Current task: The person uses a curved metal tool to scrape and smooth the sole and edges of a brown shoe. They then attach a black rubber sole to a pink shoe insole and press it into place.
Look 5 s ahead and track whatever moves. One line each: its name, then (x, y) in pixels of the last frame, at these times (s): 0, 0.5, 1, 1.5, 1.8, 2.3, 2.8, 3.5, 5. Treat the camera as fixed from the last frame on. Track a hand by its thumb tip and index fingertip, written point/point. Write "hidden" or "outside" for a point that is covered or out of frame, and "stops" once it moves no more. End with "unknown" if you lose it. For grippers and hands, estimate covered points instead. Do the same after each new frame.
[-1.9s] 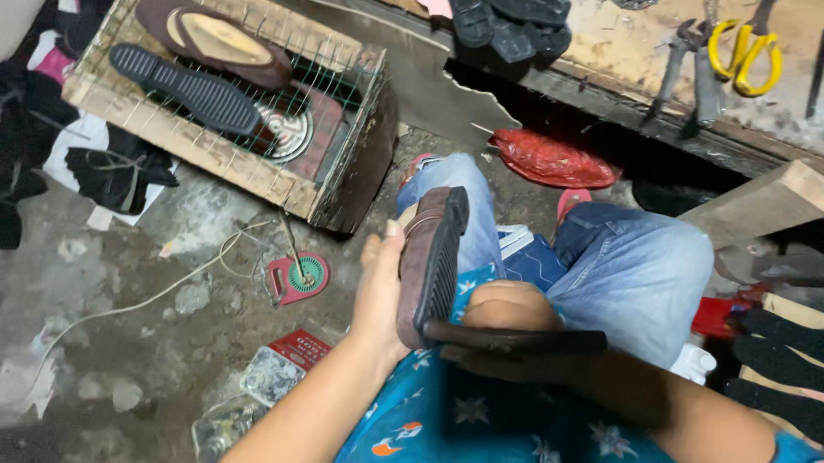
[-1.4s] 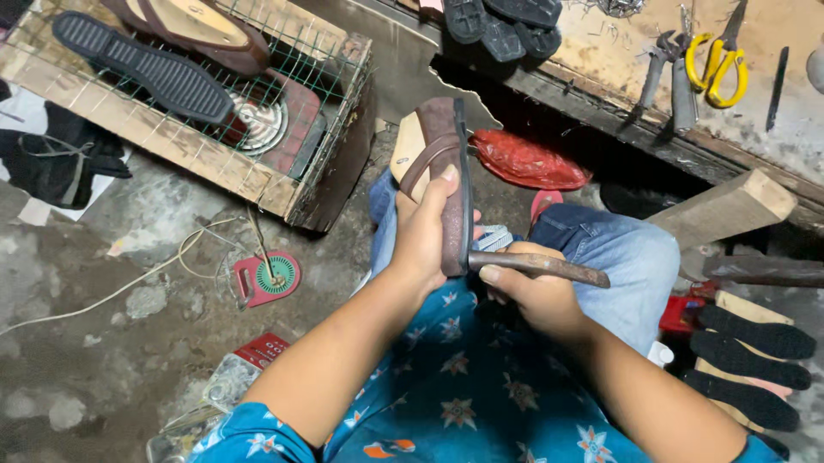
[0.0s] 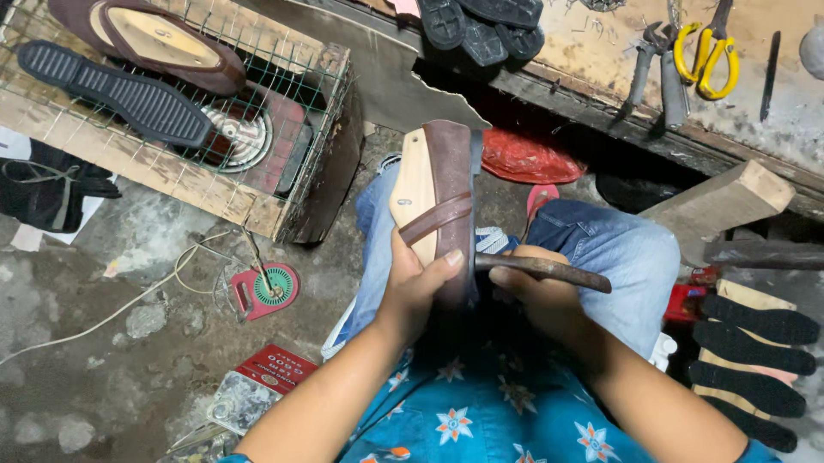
brown shoe with black sole on wooden last: (440, 206) (473, 157) (541, 213) (542, 209) (535, 200) (518, 201) (539, 185) (536, 171) (549, 162)
curved metal hammer with wooden handle: (541, 270) (566, 239) (684, 239) (686, 215) (651, 178) (609, 155) (627, 217) (599, 217) (575, 190)
left hand: (450, 264)/(429, 212) (508, 216)/(474, 160) (507, 144)/(494, 145) (515, 136)/(483, 131) (508, 127)/(482, 130) (501, 134)/(479, 139) (493, 171)/(478, 143) (493, 155)/(474, 138) (509, 135)/(497, 124)
right hand: (490, 285)/(499, 298) (525, 262)/(543, 206) (654, 243)/(639, 227) (620, 245)/(624, 236) (589, 211)/(596, 204) (544, 183)/(564, 158) (578, 223)/(570, 214) (595, 257)/(607, 232) (571, 243)/(580, 231)

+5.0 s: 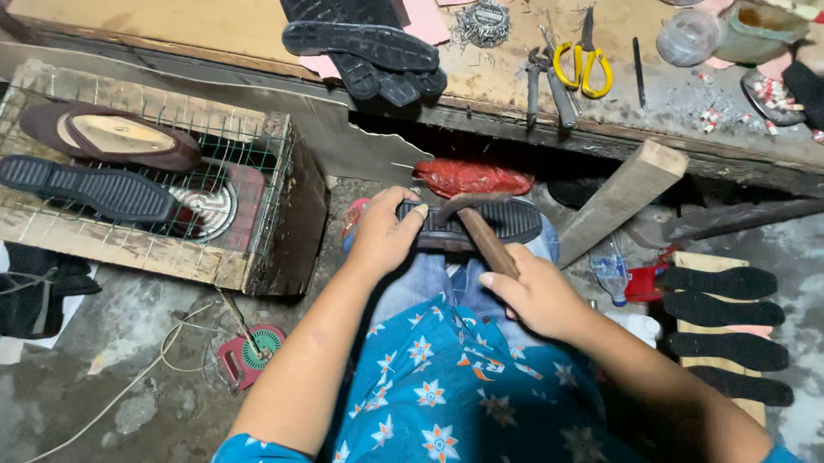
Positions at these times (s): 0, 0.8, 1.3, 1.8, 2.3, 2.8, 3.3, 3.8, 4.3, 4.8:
brown shoe with black sole on wooden last: (461, 224) (469, 234) (469, 234) (466, 235) (463, 234) (461, 242) (470, 238) (474, 241) (470, 239) (463, 237)
curved metal hammer with wooden handle: (487, 242) (707, 272) (620, 290) (670, 288) (498, 261) (535, 257) (555, 267) (786, 328) (574, 288) (691, 326)
left hand: (423, 210)/(413, 202) (438, 266)/(440, 213) (437, 268)/(442, 216) (417, 236)/(406, 216) (415, 236)/(410, 215) (424, 248)/(418, 220) (442, 230)/(448, 218) (441, 238)/(449, 224) (441, 247)/(451, 218) (417, 264)/(408, 220)
right hand: (494, 287)/(502, 274) (605, 300)/(584, 284) (546, 316)/(542, 315) (534, 295)/(534, 287) (500, 296)/(514, 280) (538, 300)/(544, 288) (559, 306)/(571, 293) (653, 315)/(656, 298) (567, 320)/(580, 321) (627, 331)/(634, 294)

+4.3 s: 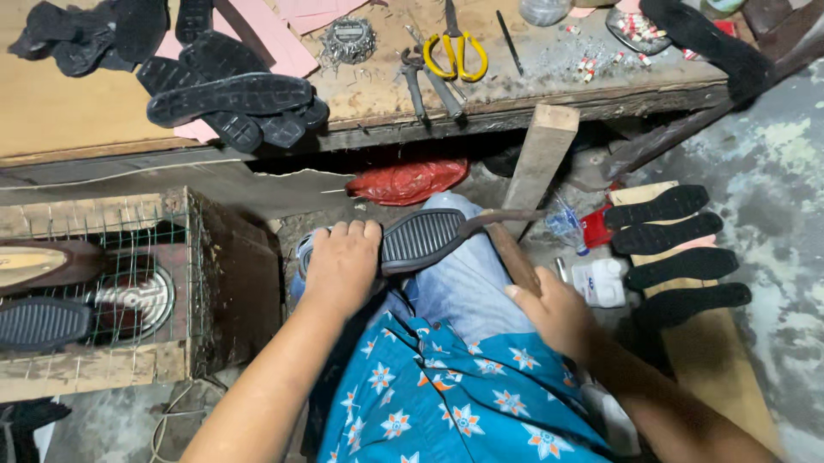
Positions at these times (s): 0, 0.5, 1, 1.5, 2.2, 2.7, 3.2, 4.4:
brown shoe with black sole on wooden last: (397, 244) (384, 246) (369, 252) (345, 315) (349, 310) (351, 310) (356, 313) (347, 304)
curved metal hammer with wooden handle: (512, 257) (559, 286) (514, 262) (408, 246) (381, 237) (400, 257) (421, 269) (416, 251)
left hand: (371, 260)/(371, 230) (347, 287)/(326, 246) (334, 275)/(318, 233) (322, 272)/(320, 253) (322, 265)/(326, 263) (328, 265)/(329, 262) (321, 264)/(326, 251) (332, 250)/(344, 247)
right hand: (514, 291)/(529, 286) (511, 307)/(507, 269) (476, 283)/(463, 279) (388, 269)/(395, 274) (350, 268)/(354, 266) (367, 297)/(388, 297) (395, 302)/(395, 302) (373, 272)/(393, 258)

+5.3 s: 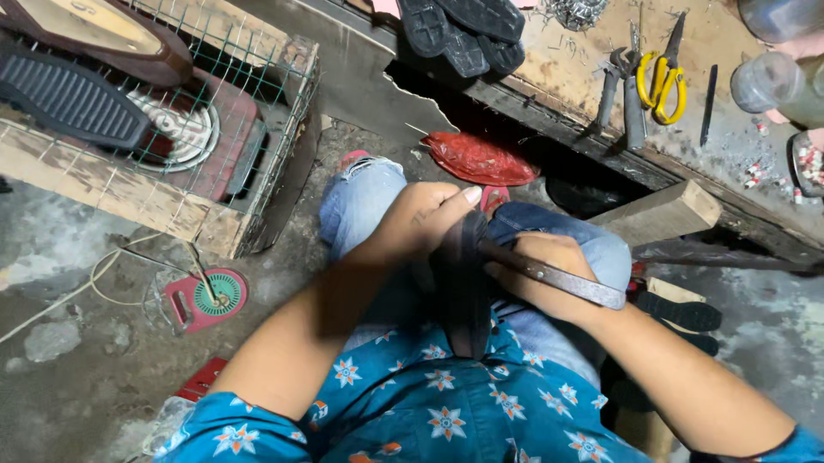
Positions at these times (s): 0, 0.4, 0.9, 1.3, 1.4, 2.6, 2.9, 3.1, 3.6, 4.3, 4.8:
brown shoe with black sole on wooden last: (461, 277) (455, 272) (461, 275) (459, 270) (462, 271) (453, 185) (451, 179) (447, 169) (427, 164) (427, 210) (429, 242)
curved metal hammer with wooden handle: (547, 274) (535, 273) (554, 270) (536, 256) (544, 258) (533, 330) (513, 320) (499, 326) (505, 269) (477, 311) (516, 306)
left hand: (474, 197)/(465, 229) (463, 196)/(454, 213) (476, 205)/(464, 220) (460, 196)/(456, 210) (454, 202)/(453, 215) (404, 168)/(435, 175) (394, 173)/(415, 179) (389, 171)/(407, 177) (379, 156)/(400, 162) (386, 172)/(396, 176) (447, 180)/(443, 181)
right hand: (495, 274)/(517, 271) (487, 271)/(508, 266) (498, 269)/(523, 268) (485, 246)/(510, 252) (493, 249)/(506, 237) (480, 317)/(511, 317) (459, 308)/(478, 308) (450, 305)/(465, 306) (455, 261)/(473, 265) (441, 309)/(458, 278) (462, 302)/(470, 294)

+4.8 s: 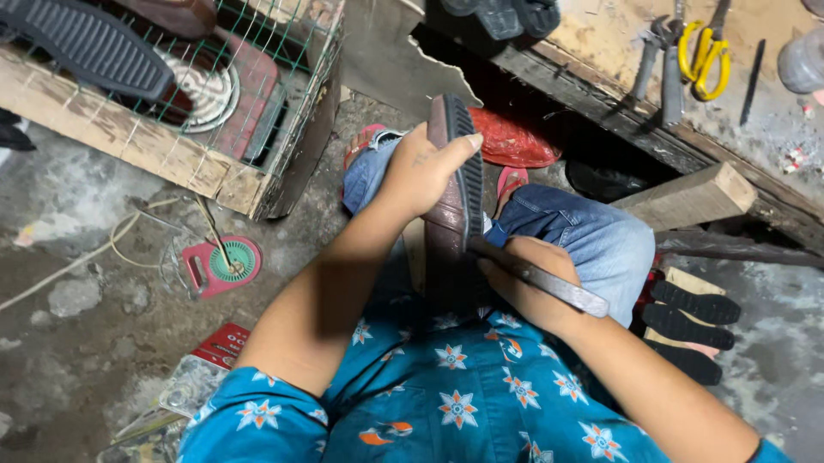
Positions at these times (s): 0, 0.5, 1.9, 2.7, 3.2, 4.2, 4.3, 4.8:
brown shoe with black sole on wooden last: (453, 206) (452, 205) (454, 247) (447, 232) (457, 244) (466, 249) (467, 250) (499, 253)
curved metal hammer with wooden handle: (538, 277) (540, 257) (541, 268) (531, 189) (506, 122) (506, 164) (500, 151) (638, 172)
left hand: (476, 141)/(471, 144) (488, 132)/(472, 113) (433, 187)/(456, 162) (438, 193)/(453, 171) (441, 181)/(452, 166) (414, 138)/(452, 160) (416, 137)/(454, 160) (531, 219)/(520, 176)
right hand: (482, 270)/(491, 262) (477, 265)/(491, 265) (506, 277)/(508, 261) (477, 198)/(490, 192) (460, 146)/(464, 144) (449, 183)/(461, 172) (444, 167)/(456, 157) (586, 176)/(585, 173)

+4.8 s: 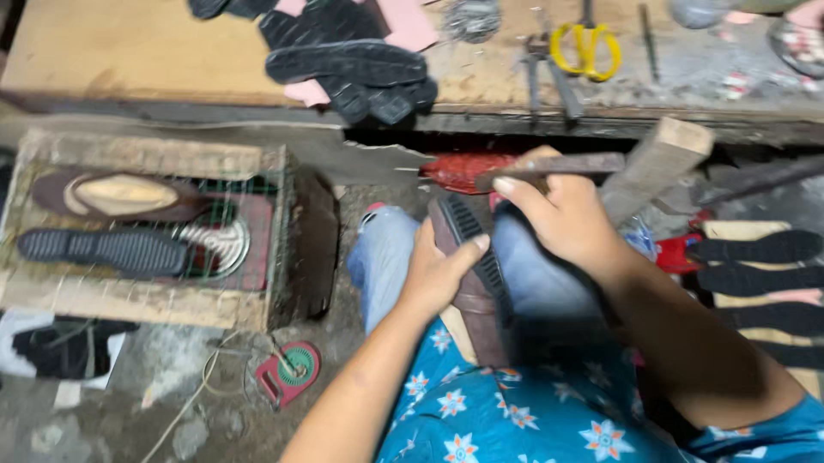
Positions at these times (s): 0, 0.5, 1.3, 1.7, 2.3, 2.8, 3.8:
brown shoe with black sole on wooden last: (474, 283) (463, 265) (466, 254) (455, 254) (462, 252) (461, 252) (466, 247)
curved metal hammer with wooden handle: (554, 168) (625, 269) (602, 227) (683, 275) (639, 256) (647, 239) (572, 253)
left hand: (485, 244)/(467, 210) (514, 302)/(505, 212) (504, 278)/(510, 199) (489, 282)/(513, 208) (497, 278)/(521, 211) (498, 284)/(517, 209) (413, 242)/(404, 234)
right hand: (510, 191)/(513, 188) (581, 273)/(587, 267) (553, 232)/(558, 230) (690, 267)/(685, 237) (600, 255)/(614, 227) (592, 275)/(605, 258) (565, 289)/(563, 267)

